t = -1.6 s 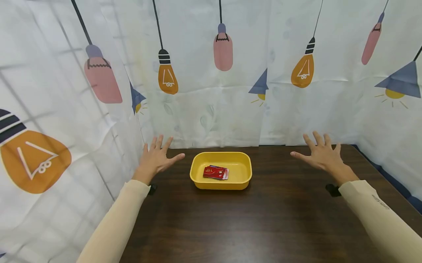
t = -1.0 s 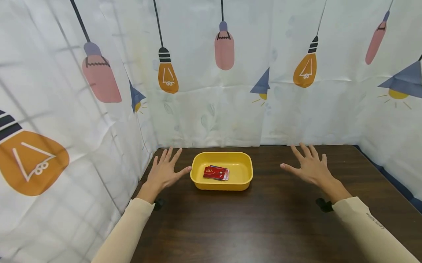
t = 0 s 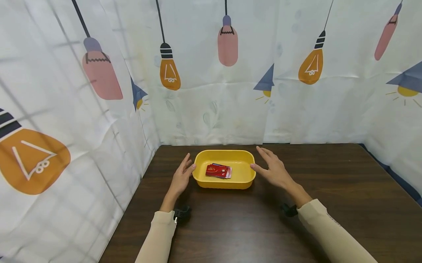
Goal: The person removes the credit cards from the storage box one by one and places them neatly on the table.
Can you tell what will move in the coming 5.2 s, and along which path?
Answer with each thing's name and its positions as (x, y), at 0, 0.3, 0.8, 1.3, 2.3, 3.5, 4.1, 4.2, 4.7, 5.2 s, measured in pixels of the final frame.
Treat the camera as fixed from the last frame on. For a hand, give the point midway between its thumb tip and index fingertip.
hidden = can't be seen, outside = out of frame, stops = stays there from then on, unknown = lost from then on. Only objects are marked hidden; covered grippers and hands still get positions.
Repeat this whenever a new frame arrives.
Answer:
red VIP card: (216, 171) (216, 171) (216, 171) (216, 171) (216, 171) (216, 170) (217, 169) (216, 169) (216, 164) (217, 160)
right hand: (249, 156) (237, 156) (221, 157) (213, 159) (212, 169) (214, 172) (214, 171) (214, 170) (213, 166) (215, 161)

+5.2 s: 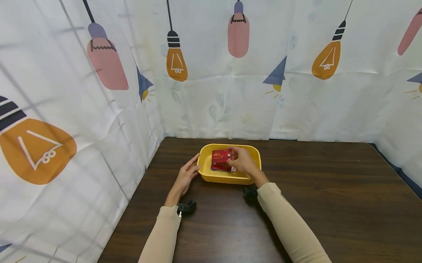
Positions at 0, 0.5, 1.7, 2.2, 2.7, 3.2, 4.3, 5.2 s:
red VIP card: (223, 156) (223, 149) (240, 141) (256, 137) (267, 140) (272, 145) (274, 156) (272, 150)
right hand: (220, 156) (221, 149) (241, 140) (258, 137) (269, 139) (274, 144) (275, 155) (273, 149)

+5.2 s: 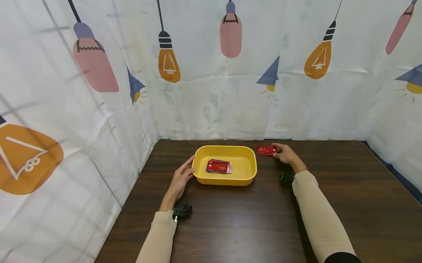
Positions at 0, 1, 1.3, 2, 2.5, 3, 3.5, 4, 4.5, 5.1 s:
right hand: (268, 149) (267, 147) (267, 147) (266, 147) (266, 147) (269, 143) (245, 147) (224, 154) (216, 153) (215, 161)

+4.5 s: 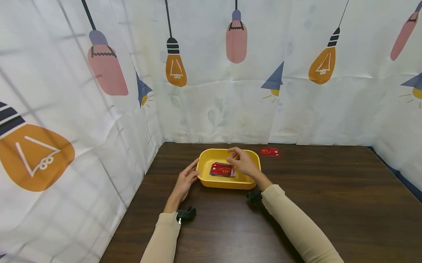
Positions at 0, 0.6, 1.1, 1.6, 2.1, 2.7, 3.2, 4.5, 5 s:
red VIP card: (221, 169) (221, 169) (221, 169) (222, 170) (222, 170) (222, 166) (222, 161) (225, 153) (238, 149)
right hand: (221, 156) (219, 164) (220, 171) (222, 173) (221, 172) (222, 167) (222, 160) (225, 152) (240, 147)

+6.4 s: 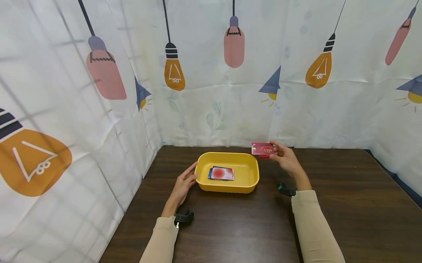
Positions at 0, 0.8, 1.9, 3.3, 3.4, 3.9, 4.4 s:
red VIP card: (262, 149) (276, 151) (291, 165) (289, 158) stops
right hand: (265, 149) (279, 152) (295, 165) (292, 159) (292, 158) (287, 157) (289, 156)

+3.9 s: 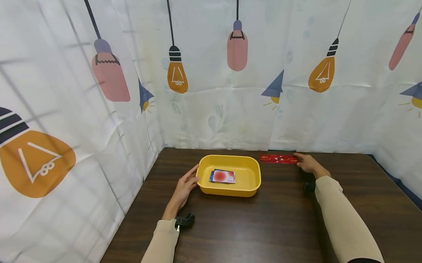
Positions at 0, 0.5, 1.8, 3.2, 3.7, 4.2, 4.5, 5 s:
right hand: (290, 160) (291, 160) (293, 159) (235, 164) (223, 168) (222, 173) (223, 175) (223, 179)

